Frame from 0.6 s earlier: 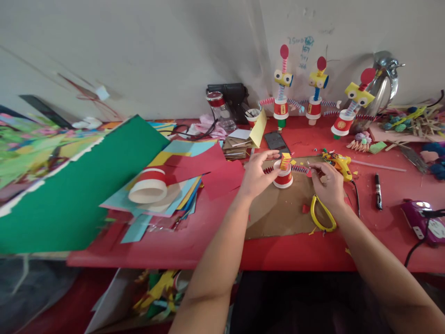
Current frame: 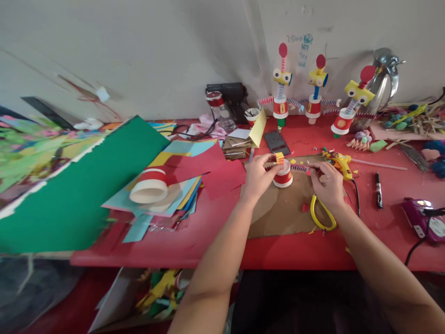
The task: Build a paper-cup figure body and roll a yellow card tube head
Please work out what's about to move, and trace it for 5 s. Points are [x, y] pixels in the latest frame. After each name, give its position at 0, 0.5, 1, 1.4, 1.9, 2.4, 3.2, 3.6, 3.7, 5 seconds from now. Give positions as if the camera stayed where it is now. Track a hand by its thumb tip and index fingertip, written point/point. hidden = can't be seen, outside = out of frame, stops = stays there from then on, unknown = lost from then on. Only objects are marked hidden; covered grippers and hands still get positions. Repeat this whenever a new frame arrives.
red and yellow folded paper spring: [280, 159] [284, 161] [285, 161] [284, 159] [285, 157] [276, 157] [277, 161] [261, 153] [262, 153] [284, 172]
scissors with yellow and red handles: [321, 204] [321, 204] [321, 204] [321, 204] [321, 204] [321, 204] [321, 204] [321, 204] [321, 204] [325, 193]
left hand: [280, 166]/[279, 158] [283, 169]/[279, 157] [282, 167]/[278, 153] [288, 164]/[282, 157] [256, 156]/[258, 150] [276, 169]/[277, 152] [274, 168]/[274, 151] [262, 155]/[258, 140] [259, 154]/[261, 142] [279, 169]/[280, 164]
right hand: [313, 169]/[305, 169] [313, 170]/[305, 170] [312, 170]/[304, 170] [295, 169]/[294, 156] [286, 157]/[278, 152] [286, 162]/[264, 156] [315, 171]/[306, 169] [317, 187]/[312, 181] [320, 199]/[316, 190] [321, 207]/[324, 184]

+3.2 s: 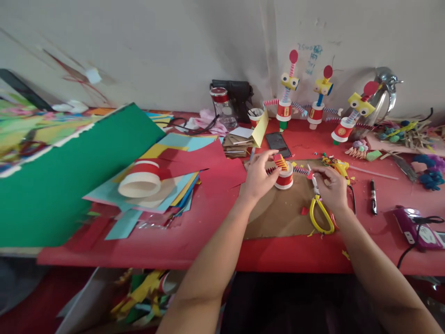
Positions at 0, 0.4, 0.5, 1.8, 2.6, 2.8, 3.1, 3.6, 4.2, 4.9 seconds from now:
red and yellow folded paper spring: [280, 162] [268, 153] [269, 153] [288, 174] [289, 179] [291, 177] [276, 162] [285, 167] stops
scissors with yellow and red handles: [321, 204] [321, 204] [321, 204] [328, 197] [329, 199] [334, 198] [339, 201] [329, 200] [327, 202] [329, 210]
left hand: [277, 170]/[279, 153] [268, 156]/[266, 141] [267, 154]/[269, 143] [283, 170]/[285, 166] [287, 174]/[290, 170] [287, 171]/[290, 169] [282, 164]/[274, 148] [286, 174]/[296, 154] [284, 172]/[282, 143] [281, 163]/[286, 159]
right hand: [318, 175]/[308, 172] [318, 191]/[313, 185] [319, 203]/[316, 194] [322, 210]/[326, 188] [331, 205]/[324, 186] [331, 205]/[327, 189] [337, 203]/[335, 193] [330, 206]/[330, 198] [327, 206]/[329, 198] [311, 173]/[306, 169]

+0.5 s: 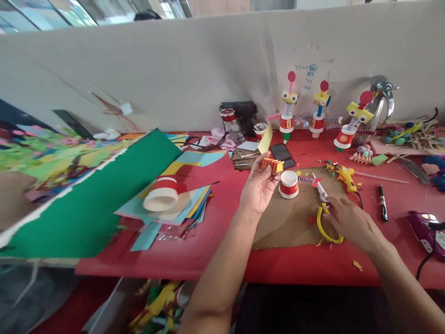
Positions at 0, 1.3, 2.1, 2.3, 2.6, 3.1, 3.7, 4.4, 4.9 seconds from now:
red and yellow folded paper spring: [273, 165] [292, 183] [294, 188] [295, 186] [280, 172] [289, 177] stops
scissors with yellow and red handles: [327, 208] [332, 204] [333, 207] [338, 205] [345, 208] [335, 207] [333, 209] [334, 217] [334, 217]
left hand: [271, 166]/[272, 155] [287, 180]/[289, 176] [291, 183]/[293, 179] [291, 181]/[294, 179] [285, 175]/[277, 160] [290, 183]/[298, 163] [288, 182]/[285, 154] [284, 173]/[289, 169] [269, 179]/[279, 161]
right hand: [325, 210]/[322, 201] [327, 218]/[330, 195] [337, 213]/[328, 193] [337, 212]/[332, 196] [343, 210]/[341, 200] [337, 213]/[337, 205] [334, 214]/[336, 205] [314, 181]/[309, 178] [318, 184]/[309, 182]

